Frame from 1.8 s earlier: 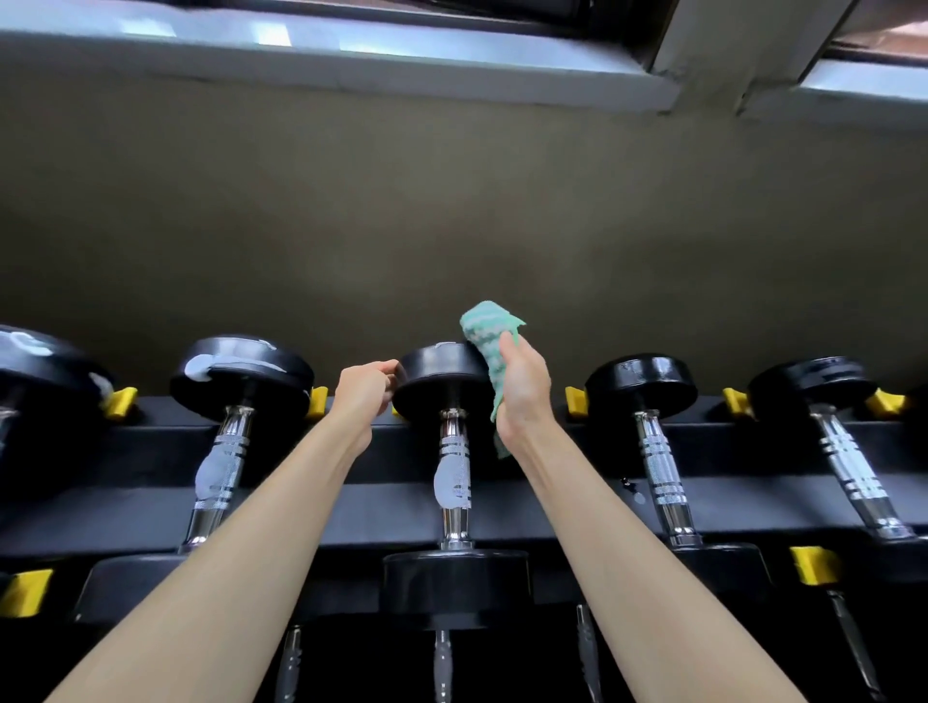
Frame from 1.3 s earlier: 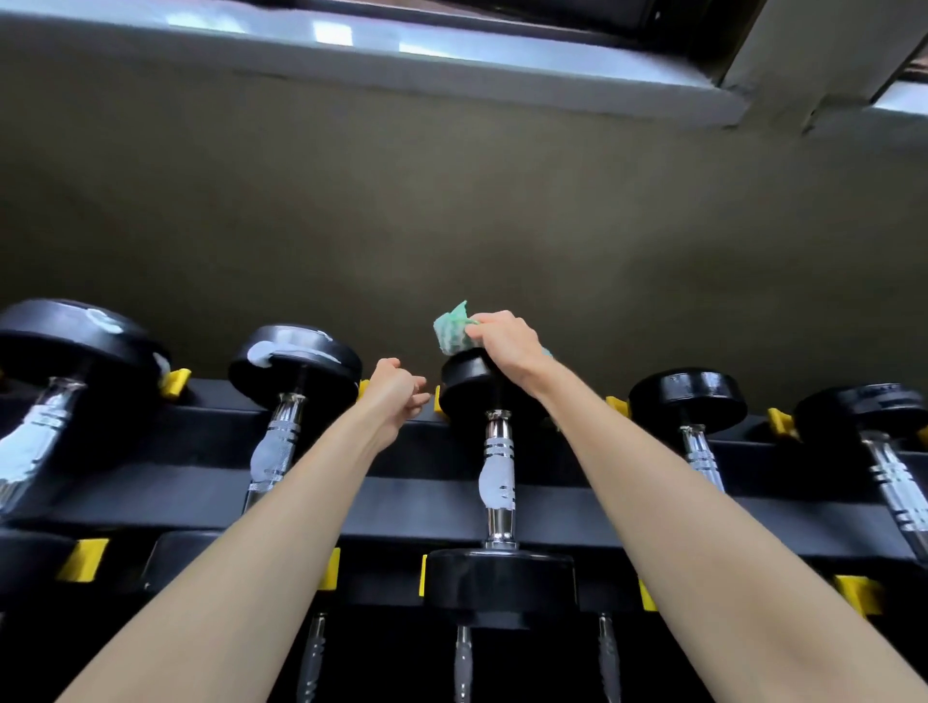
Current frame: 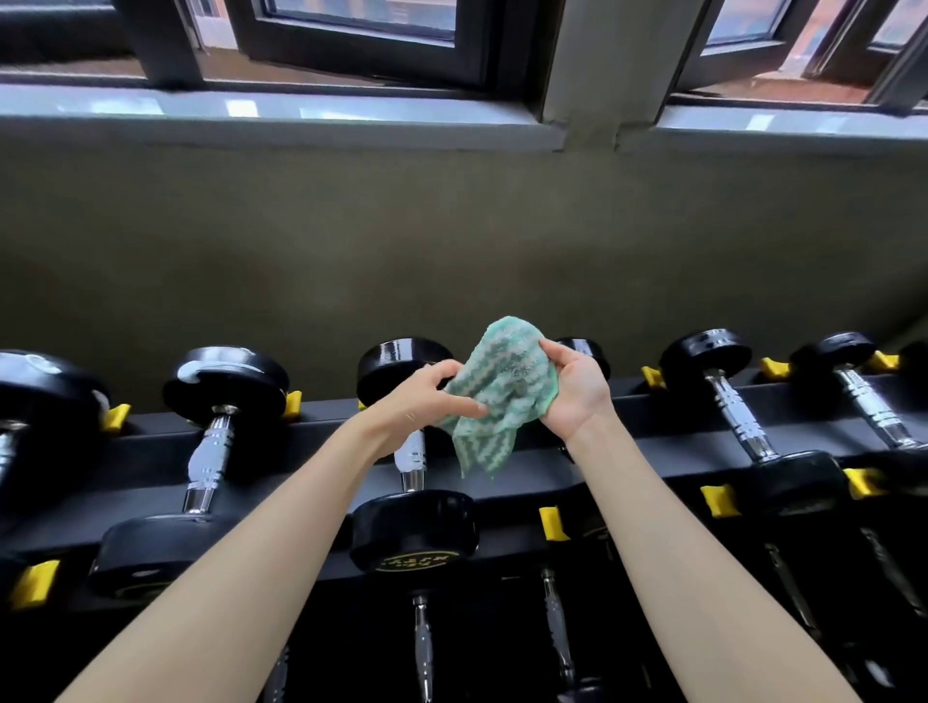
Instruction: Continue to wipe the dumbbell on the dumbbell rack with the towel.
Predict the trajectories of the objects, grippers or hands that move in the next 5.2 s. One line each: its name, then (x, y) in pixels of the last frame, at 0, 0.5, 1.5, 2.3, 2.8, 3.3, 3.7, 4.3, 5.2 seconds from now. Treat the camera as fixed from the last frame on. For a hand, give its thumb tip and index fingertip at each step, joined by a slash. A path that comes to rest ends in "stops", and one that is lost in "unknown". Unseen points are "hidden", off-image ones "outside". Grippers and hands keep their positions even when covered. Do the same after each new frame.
green striped towel: (502, 386) (439, 416) (410, 407) (411, 462) (411, 442) (429, 385) (440, 372) (463, 391) (397, 463)
left hand: (491, 414)/(492, 381) (402, 400)/(382, 398) (357, 422)/(379, 422) (362, 473)/(369, 470) (375, 449)/(386, 447) (382, 353)/(390, 357) (396, 319)/(371, 340) (411, 379)/(451, 376) (331, 440)/(355, 434)
right hand: (535, 346)/(498, 344) (513, 387)/(516, 351) (446, 413)/(437, 397) (439, 477)/(442, 468) (449, 454)/(434, 453) (472, 390)/(472, 392) (481, 364)/(492, 368) (464, 369)/(447, 368) (390, 459)/(398, 468)

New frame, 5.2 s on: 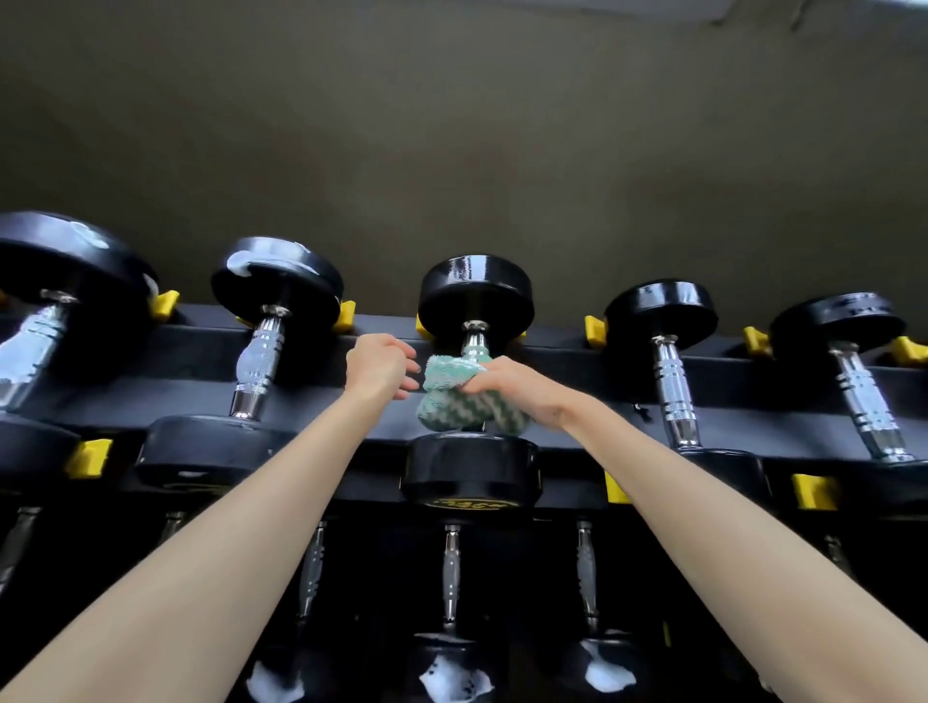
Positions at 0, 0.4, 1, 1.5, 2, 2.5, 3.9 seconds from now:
green striped towel: (461, 397) (479, 401) (571, 391) (495, 400) (512, 356) (483, 321) (480, 424)
left hand: (387, 360)/(413, 357) (401, 376)/(418, 367) (414, 387)/(433, 402) (391, 380)/(410, 403) (470, 330)/(478, 358) (413, 320)/(435, 315) (392, 433)/(432, 431)
right hand: (454, 391)/(462, 403) (475, 394)/(459, 408) (583, 369)/(560, 375) (497, 383)/(480, 385) (523, 337)/(493, 319) (513, 341)/(495, 324) (530, 430)/(522, 447)

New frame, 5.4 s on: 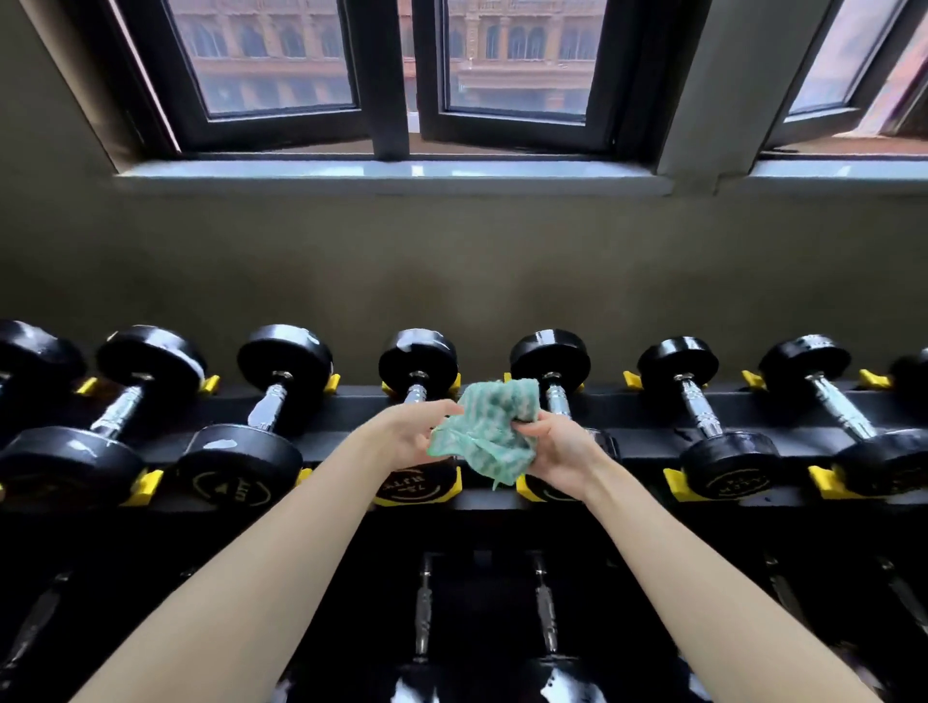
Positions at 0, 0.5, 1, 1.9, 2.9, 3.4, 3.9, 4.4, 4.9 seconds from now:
green striped towel: (489, 428) (457, 404) (499, 439) (465, 475) (391, 407) (383, 450) (461, 504) (362, 452) (302, 498)
left hand: (466, 416)/(451, 412) (438, 428)/(470, 413) (377, 399)/(400, 388) (353, 434)/(383, 434) (317, 436)/(350, 433) (315, 440)/(343, 431) (328, 438)/(355, 428) (346, 423)/(363, 428) (300, 471)/(288, 466)
right hand: (511, 430)/(491, 409) (486, 372)/(429, 387) (498, 434)/(505, 422) (475, 473)/(457, 466) (409, 422)/(406, 399) (386, 464)/(361, 461) (477, 502)/(458, 494) (368, 449)/(352, 429) (374, 460)/(381, 418)

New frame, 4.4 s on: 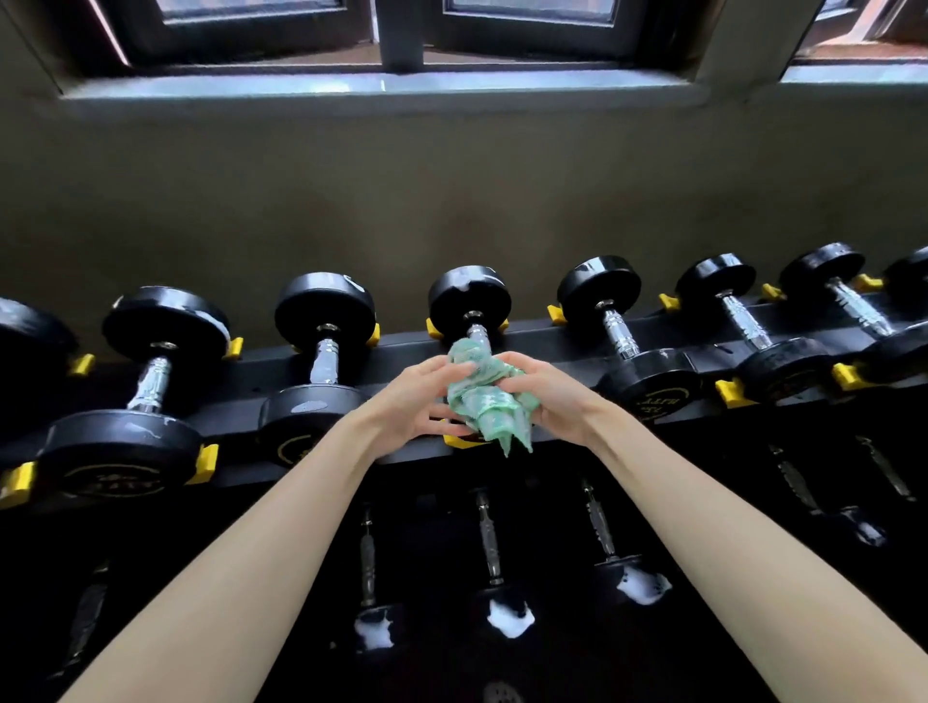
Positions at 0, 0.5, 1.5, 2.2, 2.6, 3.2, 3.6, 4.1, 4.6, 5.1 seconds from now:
green striped towel: (490, 394) (411, 451) (448, 439) (496, 369) (512, 351) (507, 302) (542, 290) (520, 308) (504, 260) (487, 257)
left hand: (475, 367)/(485, 370) (401, 424)/(388, 420) (427, 435)/(440, 417) (475, 363)/(493, 328) (465, 336)/(495, 316) (508, 310)/(484, 277) (431, 301)/(421, 259) (444, 317)/(439, 284) stops
right hand: (493, 391)/(473, 373) (478, 403)/(470, 361) (490, 398)/(483, 360) (557, 378)/(526, 363) (564, 332)/(505, 347) (512, 286)/(493, 290) (533, 291)/(552, 285) (510, 310)/(516, 304) (501, 265)/(507, 259) (484, 265)/(489, 258)

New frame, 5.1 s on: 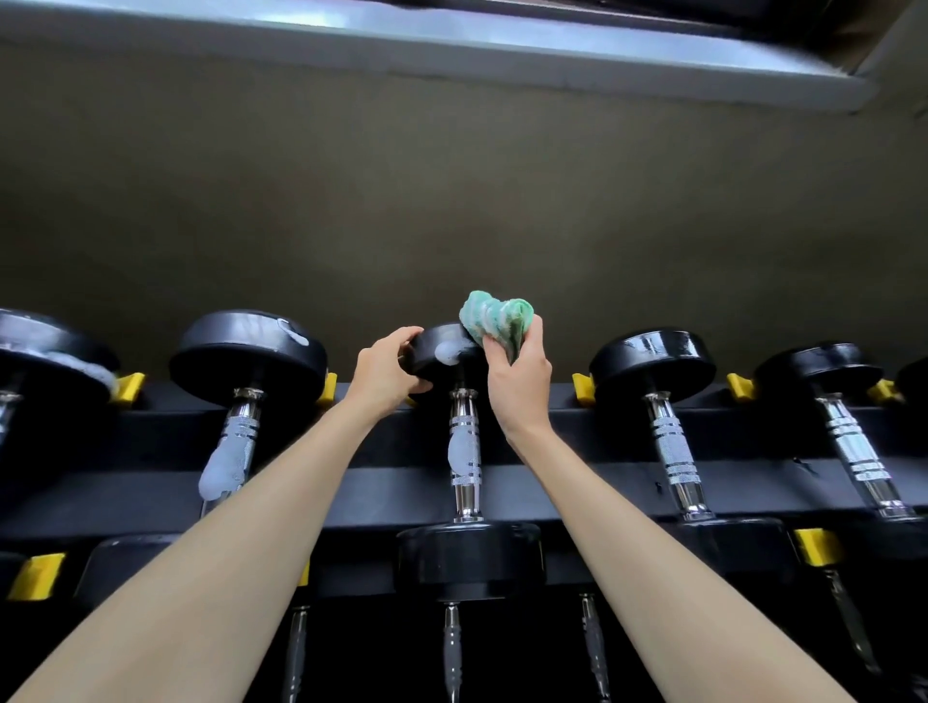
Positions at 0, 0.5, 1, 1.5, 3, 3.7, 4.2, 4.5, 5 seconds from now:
green striped towel: (496, 320) (441, 337) (466, 388) (515, 370) (549, 399) (503, 366) (475, 359) (422, 358) (509, 353)
left hand: (427, 387)/(420, 332) (378, 393)/(373, 328) (371, 373)/(372, 330) (479, 373)/(494, 370) (399, 352)/(419, 304) (377, 382)/(415, 335) (369, 394)/(408, 340) (362, 401)/(386, 346) (471, 395)/(466, 387)
right hand: (490, 333)/(500, 320) (459, 349)/(445, 328) (482, 401)/(463, 381) (528, 375)/(515, 343) (538, 396)/(555, 370) (498, 370)/(514, 354) (455, 376)/(480, 362) (399, 355)/(429, 341) (512, 341)/(499, 318)

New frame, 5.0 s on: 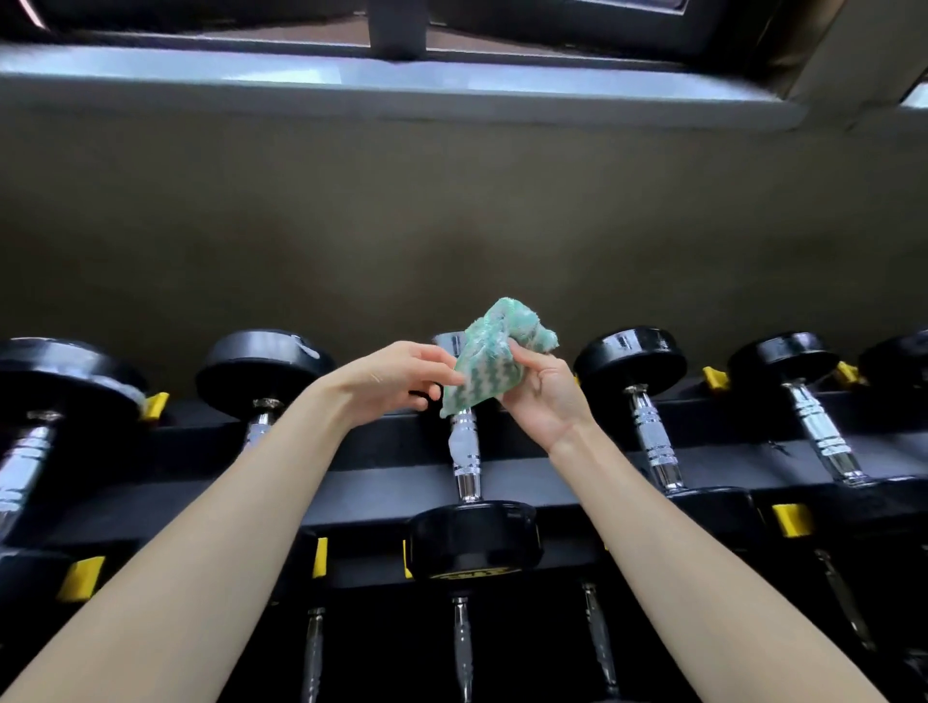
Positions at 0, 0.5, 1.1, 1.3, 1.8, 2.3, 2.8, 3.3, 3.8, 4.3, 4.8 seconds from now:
green striped towel: (496, 352) (506, 366) (487, 400) (485, 417) (490, 450) (497, 458) (502, 402) (519, 386) (517, 384) (455, 382) (453, 410)
left hand: (465, 389)/(460, 383) (448, 362)/(445, 357) (426, 402)/(437, 401) (426, 424)/(443, 423) (437, 458)/(450, 457) (435, 455)/(444, 458) (447, 380)/(452, 376) (511, 377)/(511, 392) (455, 372)/(477, 369) (444, 401)/(444, 366) (421, 424)/(445, 392)
right hand: (498, 341)/(486, 322) (511, 386)/(534, 358) (509, 426)/(507, 401) (492, 435)/(505, 410) (496, 466)/(505, 442) (516, 461)/(517, 448) (519, 407)/(521, 404) (503, 389)/(493, 381) (514, 367)/(504, 367) (467, 395)/(471, 373) (472, 411)/(468, 398)

